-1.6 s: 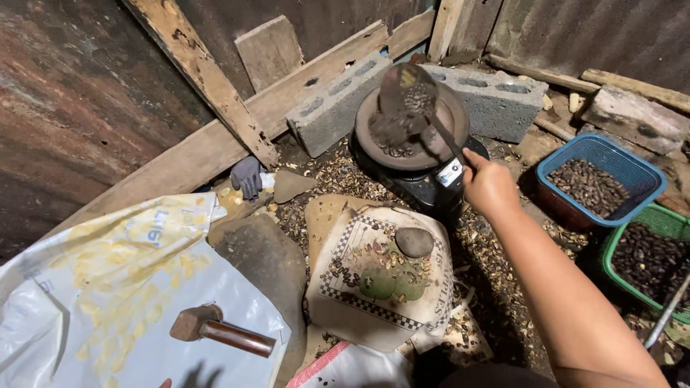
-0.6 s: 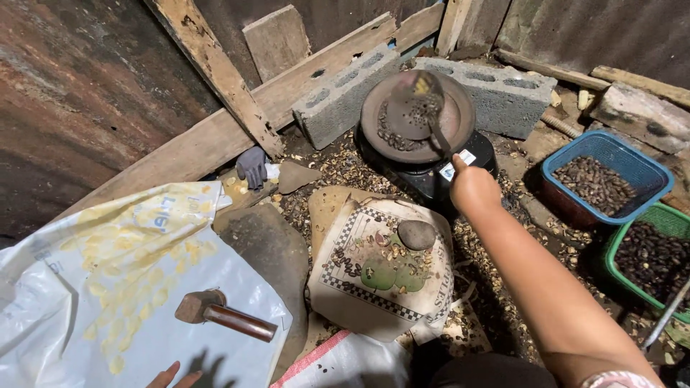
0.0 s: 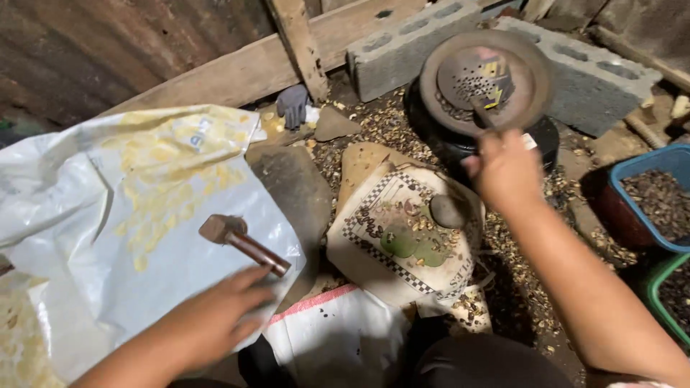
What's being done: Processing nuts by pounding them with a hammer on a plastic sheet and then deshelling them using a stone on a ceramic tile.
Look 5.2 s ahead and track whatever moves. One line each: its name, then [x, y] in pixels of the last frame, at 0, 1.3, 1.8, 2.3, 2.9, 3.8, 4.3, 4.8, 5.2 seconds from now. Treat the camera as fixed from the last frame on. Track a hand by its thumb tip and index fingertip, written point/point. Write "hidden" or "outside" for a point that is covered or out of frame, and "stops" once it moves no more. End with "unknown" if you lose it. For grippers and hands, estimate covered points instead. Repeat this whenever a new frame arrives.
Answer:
perforated metal skimmer with wooden handle: [481, 106] [477, 87] stops
rounded grey stone: [447, 210] [446, 215] [431, 215] [422, 219] [429, 221] [428, 221] [420, 208] stops
left hand: [263, 327]/[280, 297] [405, 225]/[399, 211] [400, 216]/[396, 210] [395, 218]/[393, 208] [403, 216]/[400, 209] [402, 218]/[398, 210] [387, 216]/[390, 208] [403, 220]/[399, 205] [388, 212]/[388, 206]
right hand: [472, 165]/[485, 146] [432, 220]/[437, 198] [418, 217]/[420, 198] [411, 221]/[410, 201] [415, 224]/[415, 202] [415, 225]/[415, 206] [408, 210]/[408, 191] [415, 218]/[413, 196] [414, 211]/[414, 194]

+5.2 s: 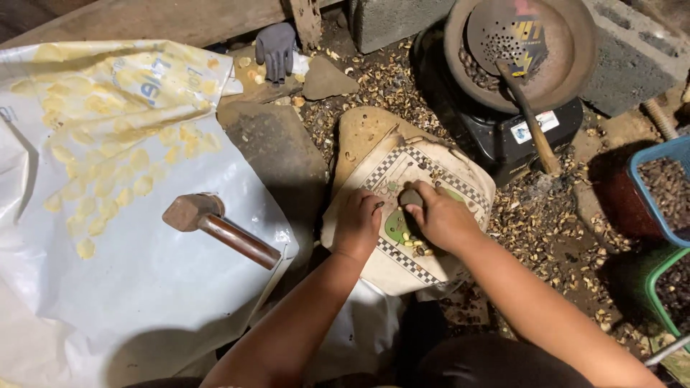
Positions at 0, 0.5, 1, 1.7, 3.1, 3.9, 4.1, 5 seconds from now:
rounded grey stone: [411, 199] [396, 200] [400, 208] [401, 192] [451, 212] stops
handful of pale shelled nut kernels: [415, 245] [415, 245] [415, 245] [415, 245] hidden hidden hidden outside
left hand: [380, 207]/[381, 201] [378, 207]/[382, 194] [386, 208]/[382, 202] [388, 215]/[383, 201] [404, 204]/[408, 202] [418, 212]/[414, 213] [414, 213]/[414, 211] [49, 160]/[73, 141]
right hand: [410, 210]/[411, 190] [399, 218]/[398, 193] [402, 225]/[401, 202] [401, 206]/[403, 186] [420, 230]/[422, 227] [432, 236]/[432, 228] [440, 235]/[437, 228] [260, 260]/[266, 235]

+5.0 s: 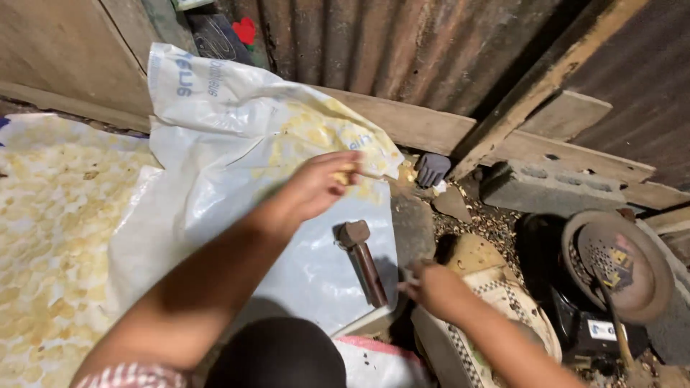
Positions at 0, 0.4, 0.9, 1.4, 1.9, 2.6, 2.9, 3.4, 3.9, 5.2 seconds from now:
short-handled hammer: [361, 257] [377, 246] [465, 210] [402, 206] [421, 186] [378, 201] [368, 191] [351, 211] [367, 189] [313, 219]
handful of pale shelled nut kernels: [343, 177] [328, 202] [337, 207] [346, 214] [339, 213] [328, 212] hidden hidden hidden hidden
left hand: [353, 161]/[363, 157] [331, 203]/[335, 205] [371, 224]/[369, 217] [349, 215]/[349, 212] [354, 215]/[351, 211] [329, 218]/[329, 212] [334, 214]/[329, 210] [314, 218]/[317, 213] [317, 214]/[312, 203] [276, 228]/[280, 221]
right hand: [403, 285]/[408, 271] [362, 252]/[377, 255] [438, 214]/[430, 214] [394, 210]/[407, 221] [399, 192]/[404, 200] [366, 207]/[384, 213] [358, 201]/[377, 209] [346, 222]/[365, 224] [351, 204]/[354, 223] [313, 231]/[332, 225]

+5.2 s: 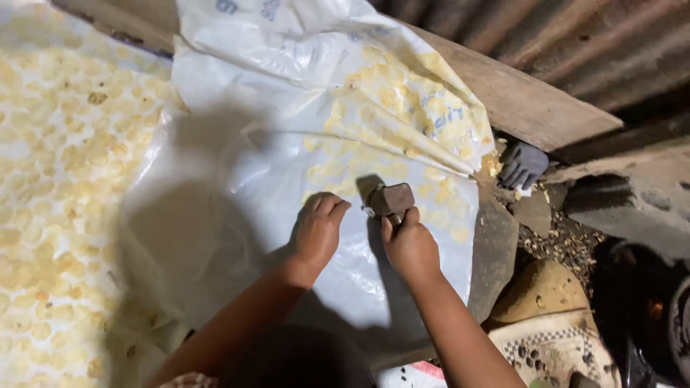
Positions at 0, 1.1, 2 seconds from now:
short-handled hammer: [394, 210] [386, 179] [449, 276]
left hand: [341, 209]/[349, 202] [326, 203]/[333, 188] [308, 209]/[315, 192]
right hand: [385, 222]/[407, 217] [372, 193]/[395, 193] [552, 325]/[560, 312]

